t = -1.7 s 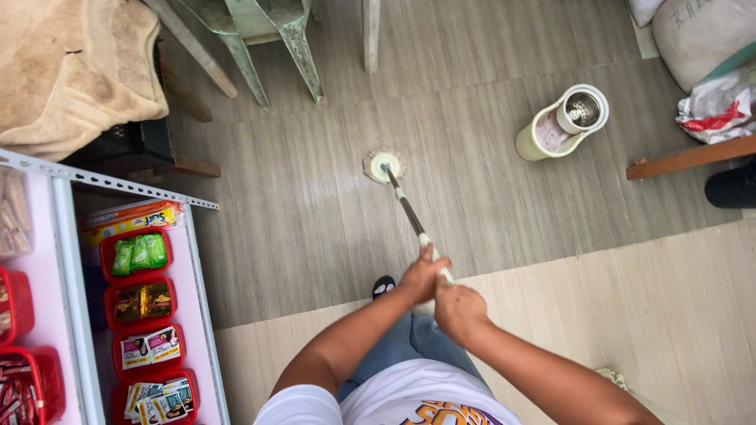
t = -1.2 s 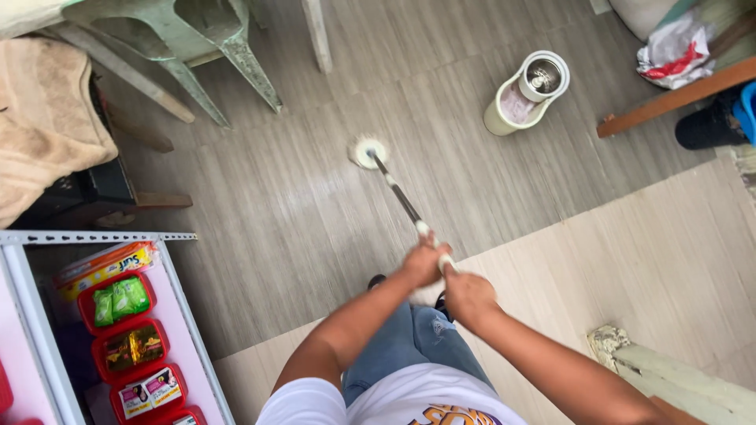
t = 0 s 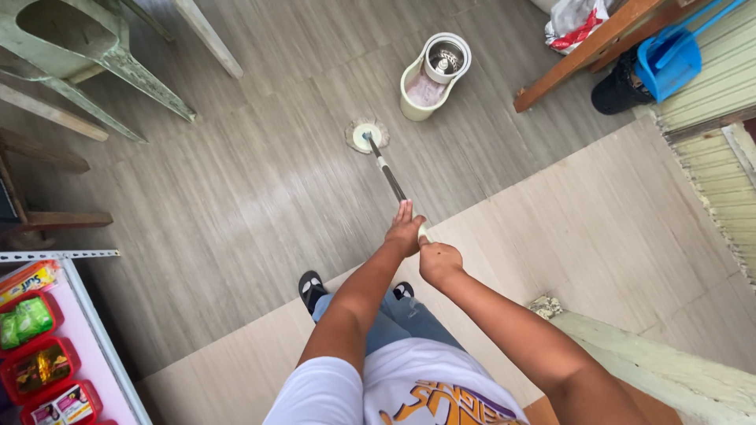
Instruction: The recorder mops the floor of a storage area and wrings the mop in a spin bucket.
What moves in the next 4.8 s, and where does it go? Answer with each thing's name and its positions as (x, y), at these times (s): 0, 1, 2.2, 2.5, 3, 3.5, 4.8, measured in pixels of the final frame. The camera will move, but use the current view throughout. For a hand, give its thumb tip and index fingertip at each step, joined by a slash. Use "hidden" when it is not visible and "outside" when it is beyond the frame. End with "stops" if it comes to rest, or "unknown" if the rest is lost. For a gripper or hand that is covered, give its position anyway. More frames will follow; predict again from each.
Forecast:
spin mop with pale green handle: (396, 189) (401, 97) (428, 12) (457, 3) outside outside (460, 19)
cream spin bucket with metal basket: (433, 78) (433, 78) (433, 78) (433, 78) (433, 78) (433, 78) (446, 88)
left hand: (422, 240)/(423, 218) (418, 85)/(404, 79) (419, 95)/(395, 102) (427, 77)/(405, 92) (448, 64)/(435, 59) (468, 40)/(439, 43) (457, 39)/(446, 36)
right hand: (433, 257)/(428, 244) (404, 16)/(419, 3) outside outside outside outside outside

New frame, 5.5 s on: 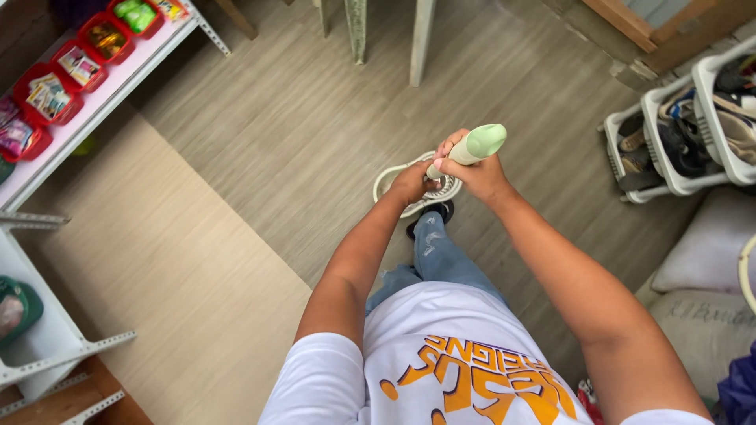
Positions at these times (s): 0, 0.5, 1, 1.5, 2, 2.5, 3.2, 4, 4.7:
spin mop with pale green handle: (435, 175) (419, 132) (430, 131) (434, 125) (439, 115) (421, 117) (419, 117) (441, 106) (425, 132)
cream spin bucket with metal basket: (416, 187) (387, 158) (409, 155) stops
left hand: (440, 188)/(439, 164) (425, 142)/(411, 129) (427, 139)/(402, 127) (428, 139)/(409, 130) (441, 120)/(420, 100) (420, 126)/(414, 110) (422, 128)/(414, 115) (451, 110)/(441, 106) (435, 138)/(428, 128)
right hand: (439, 165)/(446, 154) (420, 116)/(428, 98) (450, 115)/(440, 93) (455, 105)/(448, 85) (438, 124)/(435, 112) (417, 122)/(412, 113) (415, 127)/(412, 107) (431, 102)/(436, 95) (421, 132)/(421, 124)

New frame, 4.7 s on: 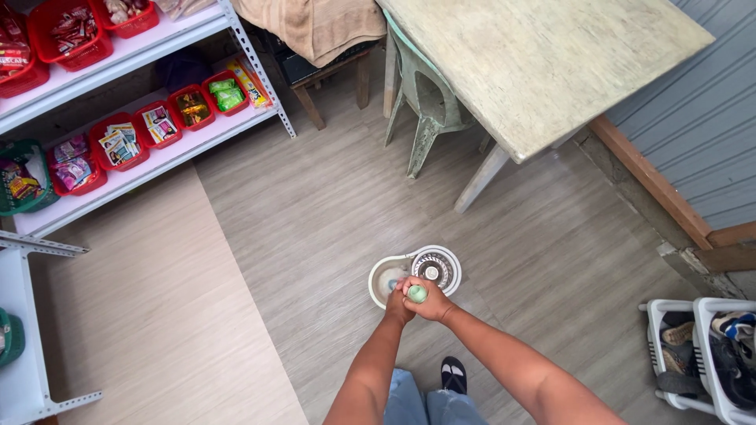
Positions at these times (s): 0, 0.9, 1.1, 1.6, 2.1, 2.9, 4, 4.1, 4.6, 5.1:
spin mop with pale green handle: (412, 292) (388, 291) (391, 290) (392, 281) (389, 226) (393, 271) (395, 263) (395, 269) (413, 283) (437, 280)
left hand: (424, 293)/(419, 279) (403, 287)/(395, 269) (404, 288)/(400, 273) (403, 286)/(401, 275) (402, 229)/(402, 213) (404, 272)/(403, 258) (397, 275)/(386, 250) (394, 274)/(384, 251) (406, 275)/(401, 258) (426, 275)/(422, 261)
right hand: (404, 301)/(406, 293) (368, 302)/(377, 296) (374, 300)/(382, 295) (379, 288)/(384, 281) (365, 226)/(376, 220) (378, 276)/(382, 270) (401, 228)/(415, 214) (407, 230)/(420, 217) (459, 233)/(469, 233) (459, 242)/(469, 237)

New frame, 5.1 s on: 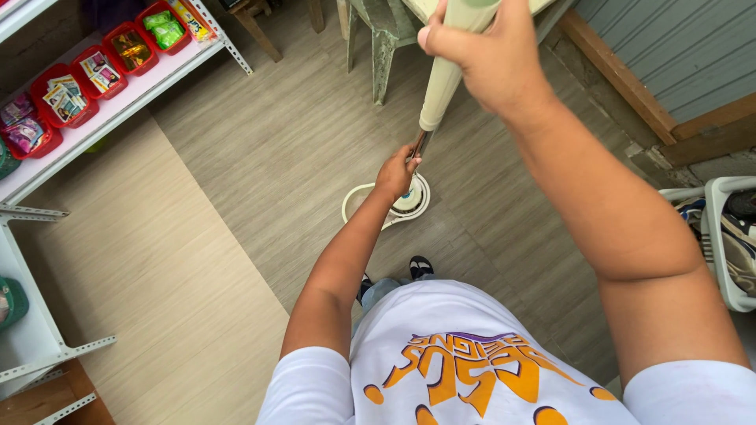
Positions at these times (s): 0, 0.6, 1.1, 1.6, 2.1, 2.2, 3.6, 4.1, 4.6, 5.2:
spin mop with pale green handle: (423, 139) (450, 133) (457, 162) (456, 155) (461, 173) (457, 168) (467, 130) (450, 149) (457, 171) (456, 172)
left hand: (419, 158)/(415, 147) (455, 152)/(446, 139) (454, 189)/(439, 156) (466, 193)/(439, 152) (449, 201)/(432, 168) (449, 204)/(433, 173) (430, 209)/(414, 192) (413, 204)/(397, 197) (435, 212)/(414, 194) (430, 203)/(429, 195)
right hand: (425, 33)/(435, 25) (459, 48)/(482, 31) (453, 146)/(458, 142) (448, 128)/(457, 125) (460, 163)/(466, 159) (456, 151)/(465, 149) (462, 122)/(468, 88) (447, 131)/(464, 112) (491, 102)/(522, 83) (488, 116)/(510, 103)

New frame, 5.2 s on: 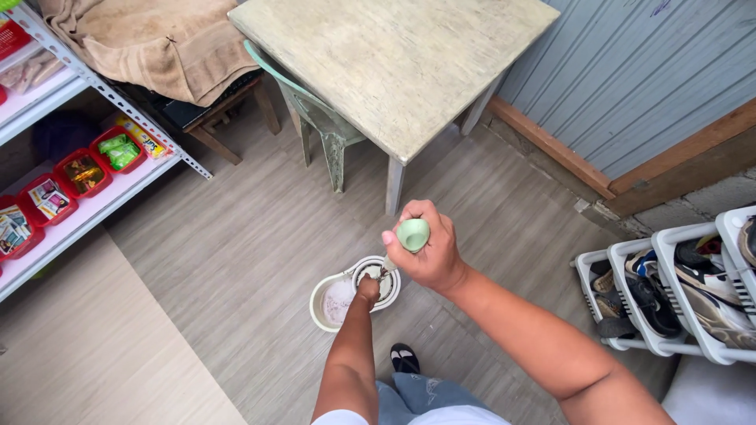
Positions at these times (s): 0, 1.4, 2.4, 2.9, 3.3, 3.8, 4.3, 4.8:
spin mop with pale green handle: (391, 260) outside outside outside outside outside outside outside
left hand: (380, 284)/(378, 274) outside outside outside outside outside outside outside
right hand: (389, 233)/(406, 219) outside outside outside outside outside outside outside

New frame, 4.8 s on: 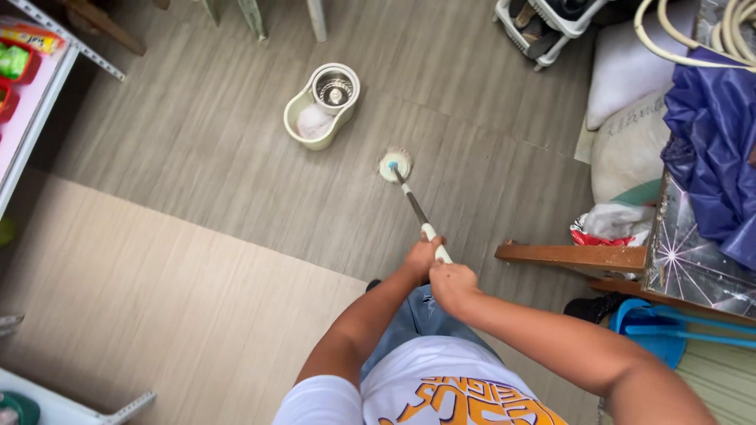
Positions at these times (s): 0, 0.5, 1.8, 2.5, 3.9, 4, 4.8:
spin mop with pale green handle: (417, 209) (438, 232) (540, 212) (531, 185) (458, 162) (452, 171) (512, 185)
left hand: (440, 260)/(442, 241) (463, 290)/(462, 269) (548, 274)/(551, 256) (518, 237)/(529, 223) (374, 182)/(382, 173) (363, 188)/(373, 175) (451, 169)/(454, 169)
right hand: (440, 276)/(441, 267) (485, 306)/(480, 297) (571, 280)/(564, 276) (527, 242)/(525, 238) (386, 183)/(383, 175) (376, 192)/(375, 180) (448, 172)/(452, 166)

